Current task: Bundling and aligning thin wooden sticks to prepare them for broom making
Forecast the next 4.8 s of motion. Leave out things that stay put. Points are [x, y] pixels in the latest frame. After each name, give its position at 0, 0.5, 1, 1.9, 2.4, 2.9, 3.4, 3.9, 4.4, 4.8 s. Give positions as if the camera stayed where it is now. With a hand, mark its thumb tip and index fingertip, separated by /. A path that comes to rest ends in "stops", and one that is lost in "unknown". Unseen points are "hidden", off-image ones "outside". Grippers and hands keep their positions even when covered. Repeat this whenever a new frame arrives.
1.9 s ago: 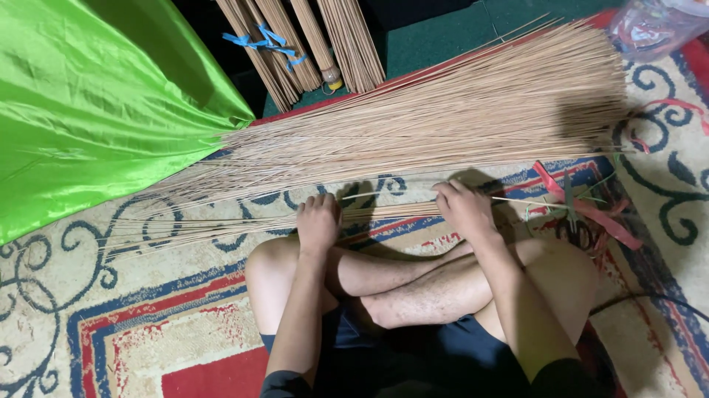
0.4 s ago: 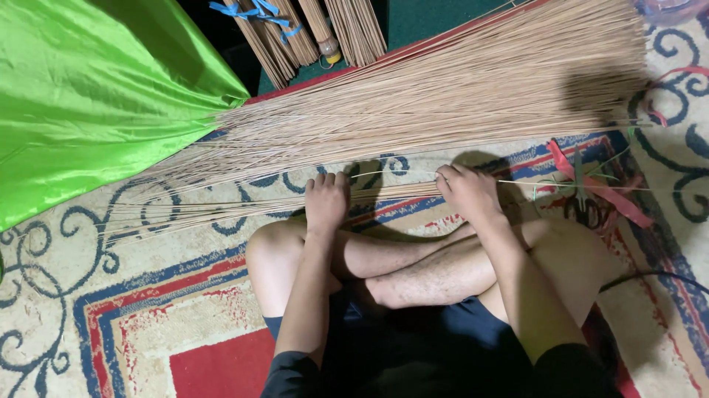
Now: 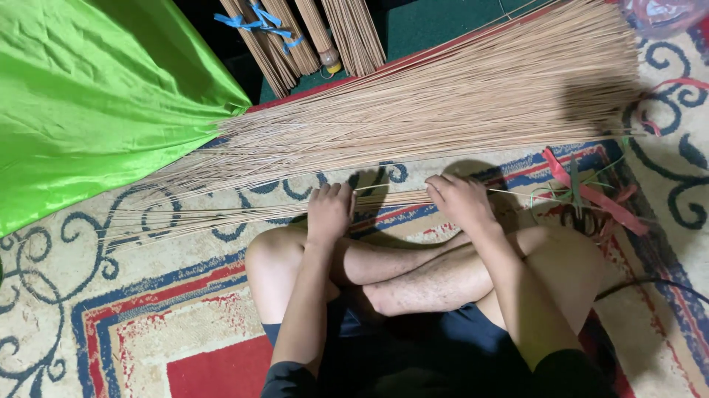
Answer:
single thin wooden stick: [371, 186] [358, 170] [378, 185] [365, 179] [367, 180] [372, 185] [365, 171] [368, 182] [350, 166] [349, 169]
left hand: [354, 194]/[345, 195] [322, 182]/[315, 186] [356, 195]/[350, 194] [333, 190]/[328, 190] [341, 186]/[336, 190] [349, 191]/[344, 192] [331, 188]/[325, 189] [341, 190]/[334, 192] [304, 185]/[294, 189] [314, 185]/[306, 187]
right hand: [428, 188]/[429, 186] [440, 177]/[440, 176] [427, 185]/[427, 184] [444, 180]/[443, 177] [446, 177]/[445, 172] [434, 184]/[434, 182] [452, 169]/[454, 168] [437, 183]/[437, 181] [452, 173]/[456, 172] [448, 175]/[448, 173]

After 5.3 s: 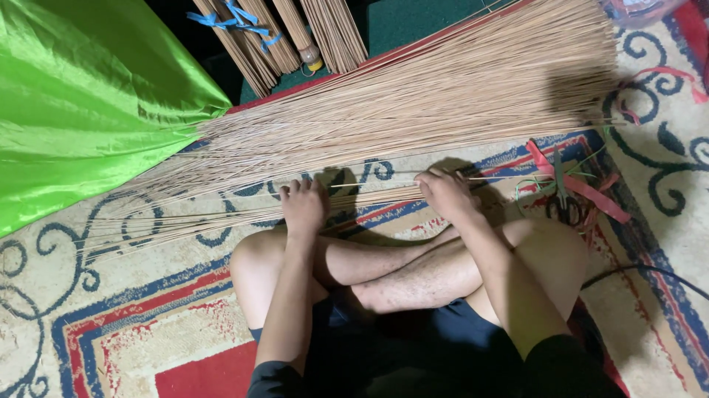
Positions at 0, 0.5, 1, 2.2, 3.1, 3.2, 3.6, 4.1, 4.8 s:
small bundle of thin wooden sticks: [337, 202] [337, 202] [331, 203] [325, 194] [335, 201] [336, 200] [333, 190] [329, 199] [330, 191]
left hand: [324, 189]/[317, 185] [311, 187]/[305, 189] [290, 193]/[292, 195] [309, 196]/[306, 199] [323, 204]/[315, 205] [322, 202]/[313, 203] [313, 194]/[307, 194] [310, 196]/[303, 201] [318, 187]/[311, 194]
right hand: [421, 186]/[417, 184] [432, 182]/[425, 178] [429, 204]/[422, 181] [440, 178]/[449, 162] [518, 136]/[479, 137] [511, 137]/[471, 139] [499, 135]/[484, 134] [541, 136]/[500, 143] [528, 127]/[507, 131]

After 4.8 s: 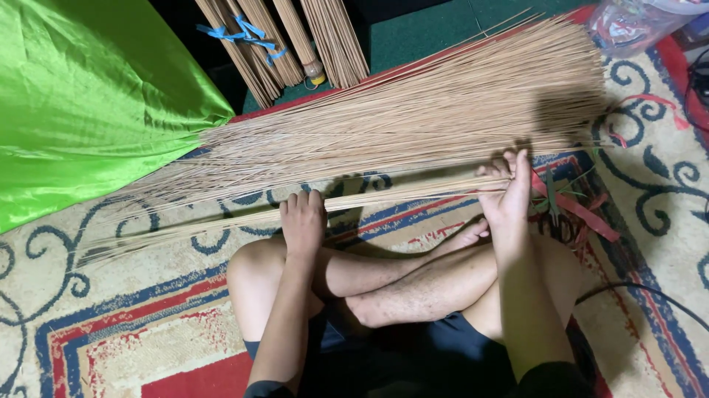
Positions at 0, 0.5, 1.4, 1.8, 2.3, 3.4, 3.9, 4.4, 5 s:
small bundle of thin wooden sticks: [335, 203] [334, 213] [323, 215] [323, 213] [332, 209] [346, 211] [346, 217] stops
left hand: [320, 199]/[314, 205] [305, 216]/[299, 218] [299, 208]/[289, 213] [311, 207]/[300, 213] [310, 211]/[301, 216] [323, 213]/[320, 207] [332, 212]/[324, 188] [316, 196]/[317, 195] [314, 188]/[318, 180]
right hand: [526, 148]/[506, 151] [528, 154]/[501, 157] [451, 180]/[459, 201] [458, 174]/[449, 188] [417, 202]/[422, 195] [423, 210]/[427, 193] [421, 197]/[423, 173] [420, 201]/[422, 180] [431, 186]/[434, 161]

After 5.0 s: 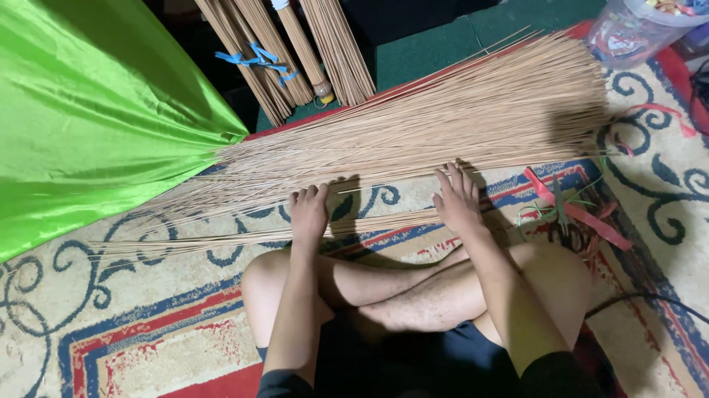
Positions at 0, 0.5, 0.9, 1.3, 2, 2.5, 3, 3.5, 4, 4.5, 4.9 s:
single thin wooden stick: [350, 191] [348, 203] [356, 211] [371, 220] [364, 215] [360, 207] [355, 200] [368, 210] [356, 207] [366, 217] [365, 217]
left hand: [321, 199]/[325, 191] [312, 223]/[308, 219] [330, 223]/[323, 224] [358, 226]/[348, 227] [340, 226]/[335, 224] [338, 228]/[331, 224] [324, 221]/[319, 220] [346, 225]/[342, 224] [328, 218]/[322, 221] [352, 221]/[342, 227] [352, 222]/[344, 226]
right hand: [434, 195]/[437, 171] [432, 208]/[431, 204] [432, 213]/[435, 213] [416, 227]/[419, 227] [423, 216]/[421, 213] [431, 211]/[423, 204] [438, 202]/[438, 199] [420, 209]/[422, 208] [423, 210]/[427, 208] [418, 214]/[417, 210] [416, 214]/[416, 210]

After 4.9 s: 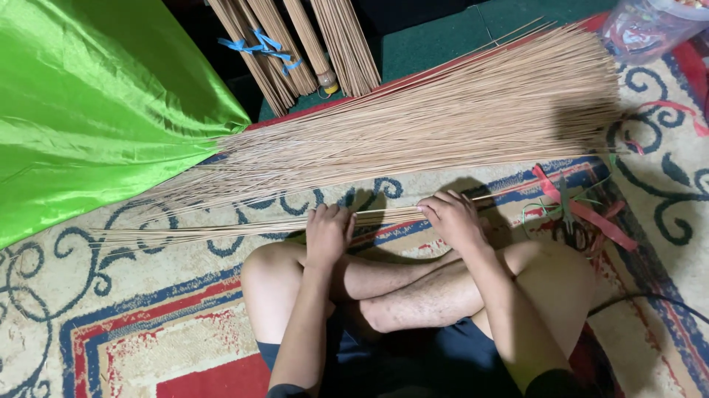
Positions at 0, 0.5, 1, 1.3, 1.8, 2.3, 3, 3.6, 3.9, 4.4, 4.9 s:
small bundle of thin wooden sticks: [359, 219] [359, 219] [359, 219] [359, 219] [359, 219] [353, 210] [353, 215] [354, 213] [357, 222] [363, 232] [350, 233]
single thin wooden stick: [368, 211] [349, 196] [341, 196] [345, 196] [346, 201] hidden hidden hidden hidden hidden hidden
left hand: [355, 216]/[346, 220] [322, 207]/[317, 210] [316, 209]/[312, 210] [321, 208]/[315, 209] [321, 207]/[315, 210] [326, 213]/[325, 216] [340, 217]/[340, 213] [344, 220]/[338, 199] [342, 213]/[335, 218] [339, 205]/[333, 214] [329, 219]/[324, 227]
right hand: [420, 209]/[419, 206] [435, 199]/[432, 197] [442, 191]/[444, 188] [437, 196]/[437, 193] [431, 205]/[430, 205] [441, 206]/[437, 206] [432, 226]/[429, 207] [429, 206]/[432, 196] [492, 166]/[477, 165] [498, 174]/[497, 165] [540, 154]/[519, 163]

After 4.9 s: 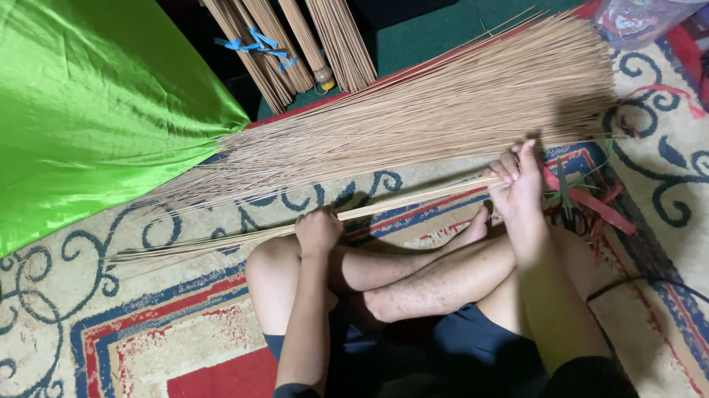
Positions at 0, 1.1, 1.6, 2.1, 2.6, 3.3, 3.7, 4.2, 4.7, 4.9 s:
left hand: [330, 214]/[326, 223] [331, 209]/[324, 212] [325, 207]/[316, 214] [328, 202]/[322, 212] [336, 213]/[324, 211] [318, 204]/[308, 213] [321, 208]/[310, 211] [342, 208]/[337, 201] [346, 214]/[334, 214] [348, 219]/[335, 208]
right hand: [536, 141]/[516, 151] [525, 146]/[506, 160] [515, 151]/[467, 161] [535, 150]/[510, 158] [525, 145]/[512, 163] [474, 157]/[457, 169] [420, 204]/[428, 195] [436, 203]/[440, 193] [441, 202]/[437, 195] [442, 202]/[437, 194]

